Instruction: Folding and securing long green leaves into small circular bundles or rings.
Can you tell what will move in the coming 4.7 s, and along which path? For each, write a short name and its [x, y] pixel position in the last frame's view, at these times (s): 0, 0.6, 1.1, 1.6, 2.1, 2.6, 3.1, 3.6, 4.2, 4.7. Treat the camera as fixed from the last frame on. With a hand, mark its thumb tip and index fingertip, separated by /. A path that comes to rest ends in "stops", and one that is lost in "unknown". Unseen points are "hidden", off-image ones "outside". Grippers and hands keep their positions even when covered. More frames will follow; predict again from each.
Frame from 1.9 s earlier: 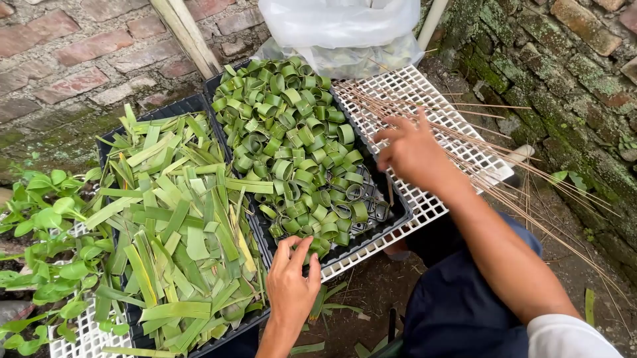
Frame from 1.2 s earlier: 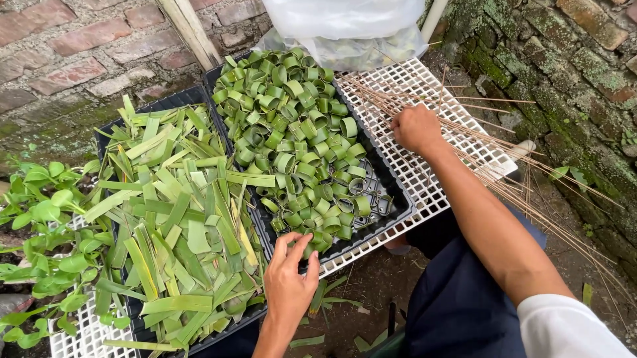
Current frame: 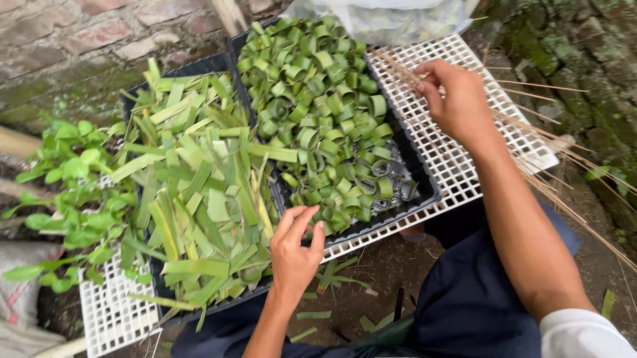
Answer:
green leaf strip: [217, 204] [217, 204] [217, 204] [217, 204] [217, 204] [217, 204] [217, 204] [199, 186] [218, 191] [298, 205]
short thin stick pin: [418, 82] [321, 227] [321, 228] [321, 220] [338, 181] [337, 174] [341, 175] [337, 178] [330, 185] hidden
left hand: [319, 224]/[319, 208] [313, 227]/[316, 217] [307, 226]/[319, 224] [304, 220]/[311, 220] [202, 217]/[205, 210] [168, 250]/[170, 238] [213, 246]/[212, 237] [200, 204]/[198, 201] [222, 211]/[217, 207] [308, 218]/[302, 210]
right hand: [420, 83]/[415, 72] [333, 226]/[334, 240] [330, 224]/[336, 240] [335, 217]/[331, 223] [341, 185]/[342, 183] [346, 182]/[340, 172] [348, 181]/[344, 173] [344, 183]/[342, 176] [340, 190]/[335, 183] [319, 233]/[309, 236]

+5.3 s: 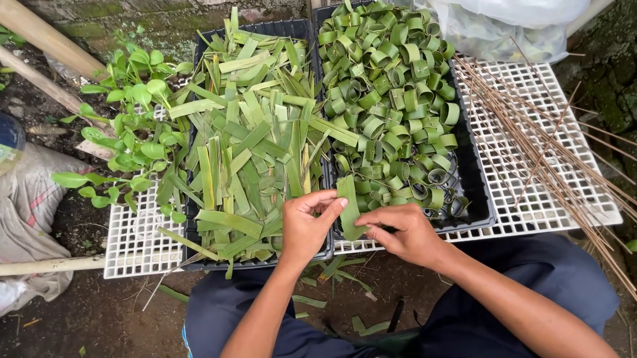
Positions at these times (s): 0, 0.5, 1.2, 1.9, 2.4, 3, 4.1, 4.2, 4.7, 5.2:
green leaf strip: [348, 207] [360, 204] [368, 205] [357, 192] [352, 194] [346, 194] [345, 194] [348, 195] [339, 193] [347, 196]
left hand: [346, 200]/[342, 191] [348, 200]/[354, 194] [363, 211]/[366, 211] [370, 218]/[368, 205] [355, 208]/[357, 216] [349, 208]/[353, 211] [349, 208]/[353, 211] [352, 209]/[356, 212] [341, 206]/[346, 206] [351, 209]/[354, 210]
right hand: [366, 228]/[355, 224] [366, 214]/[364, 220] [377, 201]/[373, 199] [384, 191]/[378, 188] [372, 213]/[365, 209] [375, 207]/[369, 210] [375, 206]/[369, 211] [374, 205]/[368, 210] [376, 203]/[371, 210] [370, 208]/[366, 211]

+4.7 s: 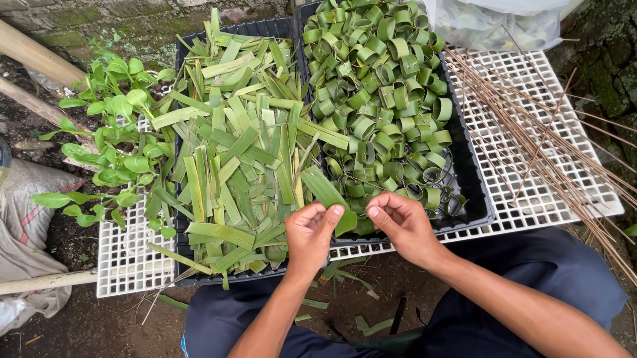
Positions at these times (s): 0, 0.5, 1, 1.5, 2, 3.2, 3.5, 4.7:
green leaf strip: [329, 199] [337, 202] [309, 191] [349, 216] [344, 209] [362, 223] [361, 223] [312, 192]
left hand: [334, 210]/[339, 210] [344, 213]/[347, 214] [319, 200]/[322, 203] [333, 212]/[354, 207] [335, 204]/[335, 199] [346, 217]/[360, 212] [350, 220]/[363, 215] [311, 203]/[314, 201]
right hand: [369, 207]/[363, 215] [362, 213]/[358, 216] [354, 263]/[359, 263] [365, 228]/[358, 214] [362, 225]/[360, 217] [363, 228]/[360, 232] [374, 222]/[359, 230] [389, 180]/[384, 177]

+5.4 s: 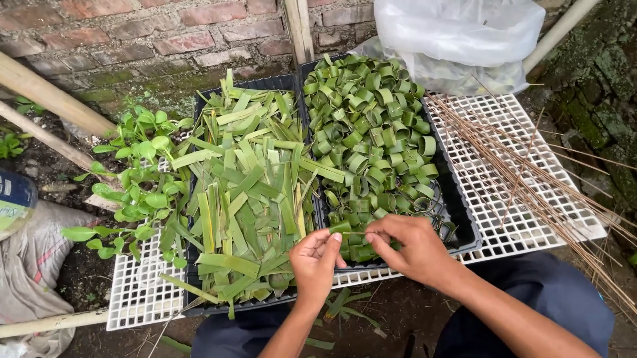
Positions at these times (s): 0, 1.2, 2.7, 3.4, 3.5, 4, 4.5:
green leaf strip: [340, 231] [359, 235] stops
left hand: [339, 236]/[342, 236] [358, 248]/[359, 241] [355, 243]/[348, 237] [348, 240]/[346, 230] [349, 240]/[347, 229] [349, 238]/[347, 224] [340, 232]/[343, 233]
right hand: [367, 237]/[364, 237] [363, 245]/[371, 251] [362, 241]/[358, 233] [364, 237]/[362, 237] [363, 236]/[365, 236] [363, 238]/[365, 242] [373, 223]/[374, 235]

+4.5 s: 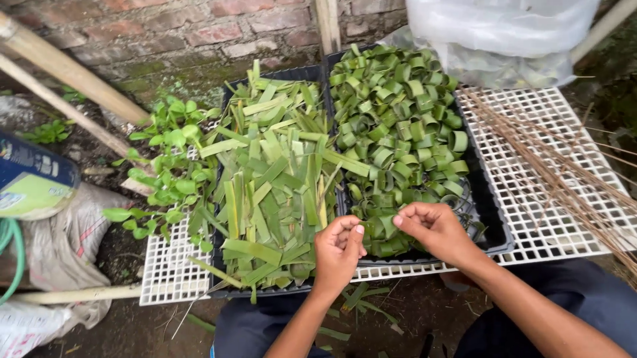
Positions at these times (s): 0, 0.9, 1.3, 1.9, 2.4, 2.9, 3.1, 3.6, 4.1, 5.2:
green leaf strip: [377, 229] [374, 232] [374, 225] [367, 233] [377, 241] [378, 245] [378, 238] [386, 243] [383, 238] [377, 225]
left hand: [361, 227]/[364, 228] [352, 235]/[353, 232] [356, 239]/[358, 236] [360, 233]/[357, 220] [369, 240]/[374, 232] [364, 241]/[374, 236] [370, 239]/[366, 226] [371, 243]/[381, 239] [369, 243]/[368, 231] [375, 230]/[377, 219]
right hand: [396, 220]/[397, 231] [384, 233]/[378, 227] [399, 223]/[393, 191] [381, 260]/[379, 257] [382, 248]/[386, 256] [386, 247]/[390, 254] [385, 243]/[392, 253] [389, 251]/[386, 252] [392, 243]/[387, 249] [393, 224]/[387, 222]

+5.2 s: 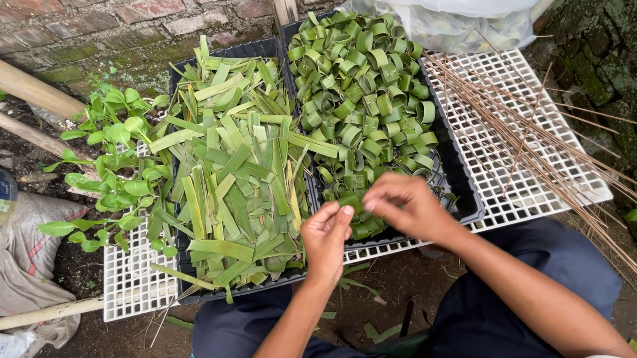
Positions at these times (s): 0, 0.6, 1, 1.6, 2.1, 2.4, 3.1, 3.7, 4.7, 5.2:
green leaf strip: [349, 205] [336, 202] [339, 202] [353, 206] [355, 206] [357, 206] [360, 211] [362, 220] [367, 221] [367, 221]
left hand: [348, 210]/[349, 199] [335, 209]/[337, 204] [338, 210]/[336, 199] [355, 218]/[351, 206] [358, 217]/[359, 209] [358, 220]/[355, 205] [358, 221]/[360, 209] [359, 227]/[361, 220] [362, 230]/[364, 217] [363, 228]/[369, 221]
right hand: [364, 203]/[358, 201] [379, 198]/[383, 193] [379, 194]/[380, 194] [371, 217]/[374, 219] [368, 216]/[370, 216] [369, 215]/[367, 214] [366, 216]/[366, 218] [365, 226]/[367, 232] [370, 227]/[376, 233] [372, 226]/[378, 233]

